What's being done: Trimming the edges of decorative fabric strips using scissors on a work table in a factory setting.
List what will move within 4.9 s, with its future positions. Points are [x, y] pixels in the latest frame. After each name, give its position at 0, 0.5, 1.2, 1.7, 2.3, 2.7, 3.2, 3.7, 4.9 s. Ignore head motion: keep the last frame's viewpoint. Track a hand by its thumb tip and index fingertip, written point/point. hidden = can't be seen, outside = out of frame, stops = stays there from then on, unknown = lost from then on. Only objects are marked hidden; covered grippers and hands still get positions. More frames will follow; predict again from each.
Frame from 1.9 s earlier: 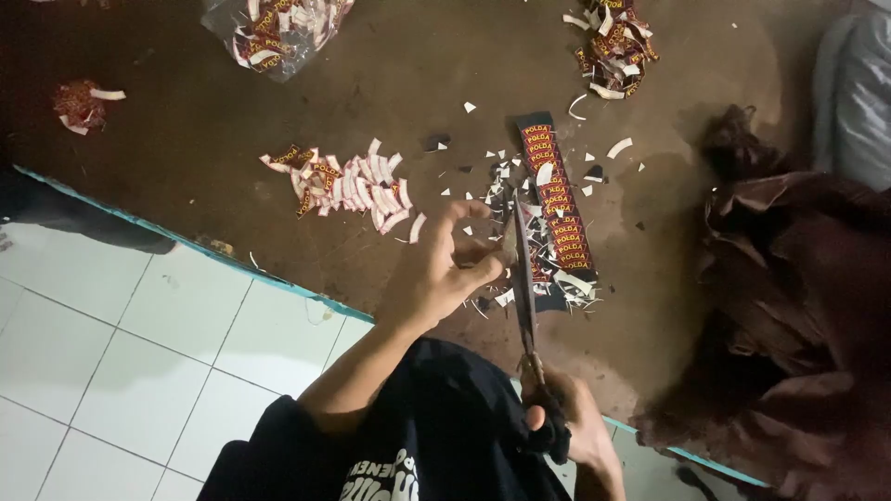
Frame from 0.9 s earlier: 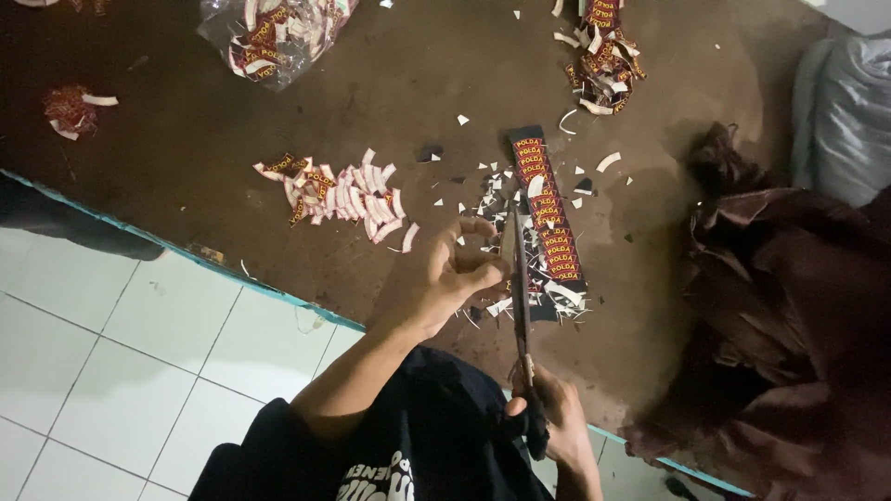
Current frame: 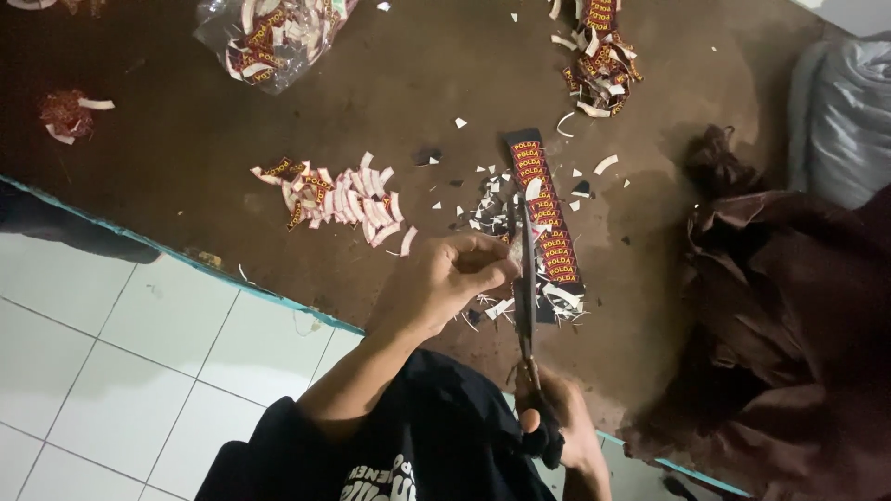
large black-handled scissors: [528, 344] [536, 338] [548, 334] [550, 335] [552, 329] [559, 329] [558, 327] [571, 329] [553, 348]
small curved white-backed fabric label: [515, 255] [529, 251] [543, 246] [547, 263] [552, 273] [560, 275] [558, 276] [534, 275] [510, 276]
left hand: [508, 275]/[515, 260] [522, 271]/[524, 249] [543, 275]/[548, 267] [540, 260]/[545, 256] [543, 263]/[557, 260] [552, 268]/[564, 267] [550, 268]/[561, 269] [547, 256]/[557, 270] [522, 270]/[530, 269]
right hand: [534, 418]/[531, 411] [529, 407]/[536, 404] [529, 389]/[543, 391] [538, 399]/[547, 400] [531, 387]/[546, 391] [536, 384]/[549, 387] [531, 377]/[548, 387] [549, 375]/[554, 391] [547, 419]/[559, 421]

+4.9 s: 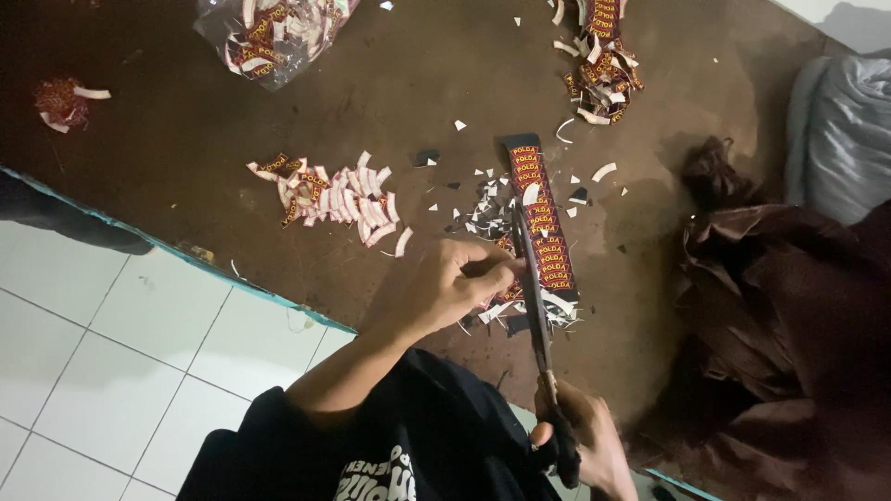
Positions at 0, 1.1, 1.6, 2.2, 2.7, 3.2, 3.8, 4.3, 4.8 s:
large black-handled scissors: [543, 355] [565, 353] [580, 372] [586, 408] [569, 397] [556, 389] [559, 390] [550, 372] [547, 383]
small curved white-backed fabric label: [501, 281] [459, 211] [386, 202] hidden hidden hidden hidden hidden hidden
small curved white-backed fabric label: hidden hidden hidden hidden hidden hidden [502, 225] [533, 260] [522, 293]
left hand: [513, 276]/[522, 274] [467, 244]/[468, 204] [402, 226]/[395, 185] [498, 241]/[497, 232] [514, 252]/[508, 248] [500, 239]/[500, 220] [504, 228]/[508, 234] [538, 270]/[542, 266] [525, 298]/[526, 306]
right hand: [533, 426]/[546, 428] [545, 391]/[541, 408] [561, 398]/[547, 410] [565, 428]/[548, 450] [548, 413]/[533, 435] [536, 411]/[527, 434] [542, 408]/[530, 434] [529, 415]/[516, 395] [541, 449]/[545, 449]

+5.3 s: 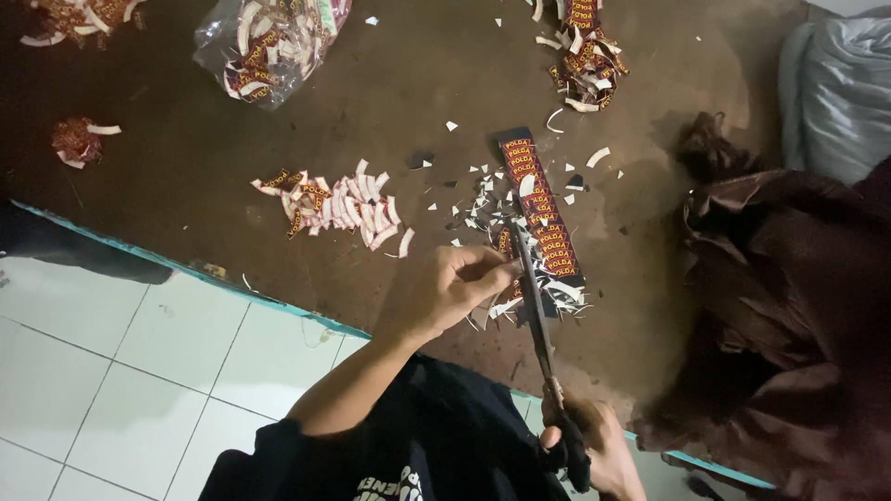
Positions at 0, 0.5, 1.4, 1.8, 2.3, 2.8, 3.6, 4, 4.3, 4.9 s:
large black-handled scissors: [547, 365] [542, 372] [540, 374] [542, 368] [561, 358] [527, 370] [518, 360] [520, 358] [523, 357] [538, 345]
small curved white-backed fabric label: [498, 283] [485, 304] [485, 315] [484, 315] [486, 265] [479, 260] [469, 262] [466, 264] [468, 262] [457, 249]
left hand: [513, 276]/[511, 289] [507, 289]/[517, 292] [507, 298]/[515, 301] [506, 300]/[518, 299] [490, 285]/[493, 258] [487, 277]/[476, 250] [484, 275]/[465, 257] [485, 282]/[466, 253] [487, 284]/[471, 254] [470, 264]/[465, 236]
right hand: [545, 427]/[553, 434] [545, 445]/[556, 443] [539, 443]/[541, 441] [534, 434]/[551, 440] [543, 405]/[549, 423] [527, 441]/[531, 442] [513, 435]/[525, 431] [513, 429]/[532, 430] [513, 426]/[530, 429] [523, 397]/[530, 410]

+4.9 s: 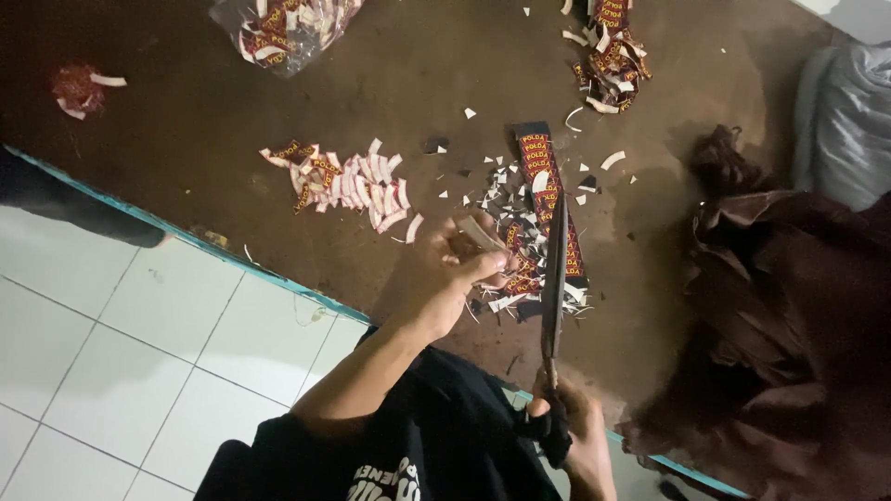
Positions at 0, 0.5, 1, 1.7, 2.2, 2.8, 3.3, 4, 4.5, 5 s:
large black-handled scissors: [551, 344] [531, 353] [536, 345] [543, 336] [546, 335] [545, 346] [536, 341] [532, 333] [521, 327] [518, 332]
small curved white-backed fabric label: [486, 241] [507, 221] [516, 232] [522, 229] [527, 240] [522, 255] [514, 254] [498, 261] [485, 264] [483, 274]
left hand: [499, 257]/[494, 228] [496, 258]/[497, 215] [500, 265]/[496, 226] [512, 261]/[503, 234] [519, 272]/[499, 252] [514, 272]/[517, 254] [504, 270]/[508, 256] [487, 277]/[502, 258] [479, 271]/[489, 270] [476, 279]/[487, 268]
right hand: [533, 394]/[536, 407] [541, 426]/[538, 423] [543, 413]/[543, 415] [540, 404]/[548, 406] [530, 399]/[551, 398] [530, 414]/[550, 412] [526, 410]/[545, 406] [521, 396]/[534, 393] [508, 382]/[525, 387] [508, 393]/[532, 393]

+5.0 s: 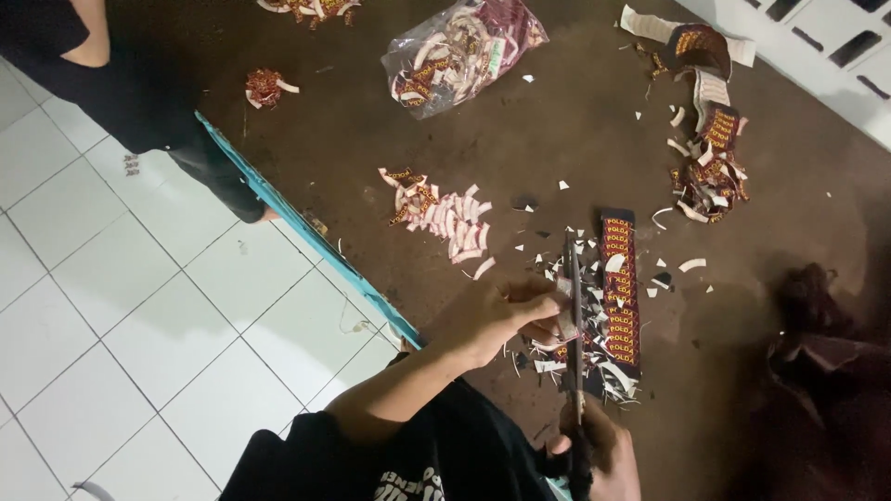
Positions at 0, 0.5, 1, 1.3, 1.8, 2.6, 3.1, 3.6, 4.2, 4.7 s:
large black-handled scissors: [576, 379] [587, 386] [586, 376] [588, 369] [593, 364] [627, 361] [648, 381] [642, 375] [630, 361] [607, 384]
small curved white-backed fabric label: [565, 309] [584, 314] [584, 312] [590, 313] [594, 309] [576, 258] [598, 253] [614, 245] [639, 250] [626, 251]
left hand: [559, 311]/[569, 306] [579, 305]/[590, 308] [575, 300]/[584, 301] [586, 294]/[600, 296] [587, 295]/[597, 294] [573, 277]/[579, 247] [596, 271]/[599, 240] [606, 275]/[623, 232] [626, 272]/[636, 239] [616, 264]/[618, 250]
right hand: [555, 429]/[573, 444] [562, 438]/[574, 449] [567, 433]/[574, 441] [561, 421]/[563, 423] [563, 405]/[574, 423] [591, 406]/[595, 399] [612, 401]/[600, 423] [608, 402]/[600, 418] [625, 414]/[595, 422] [620, 447]/[585, 463]

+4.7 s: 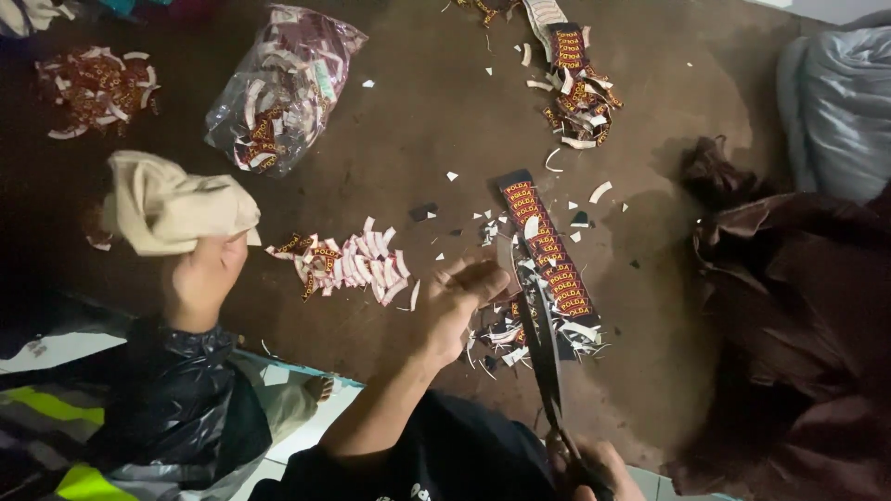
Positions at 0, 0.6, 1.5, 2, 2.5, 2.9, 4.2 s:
large black-handled scissors: [550, 397] [547, 392] [541, 384] [533, 386] [552, 378] [562, 382] [599, 325]
small curved white-backed fabric label: [505, 264] [524, 259] [493, 256] [473, 261] [385, 269] [391, 271] [402, 280]
left hand: [502, 283]/[499, 266] [512, 275]/[505, 237] [498, 269]/[503, 248] [491, 275]/[490, 274] [394, 277]/[398, 283] [397, 279]/[399, 289] [546, 313]/[552, 307]
right hand: [577, 472]/[564, 480] [563, 462]/[551, 450] [568, 454]/[542, 457] [553, 442]/[530, 451] [569, 432]/[559, 449] [569, 426]/[562, 446] [571, 366]/[560, 368]

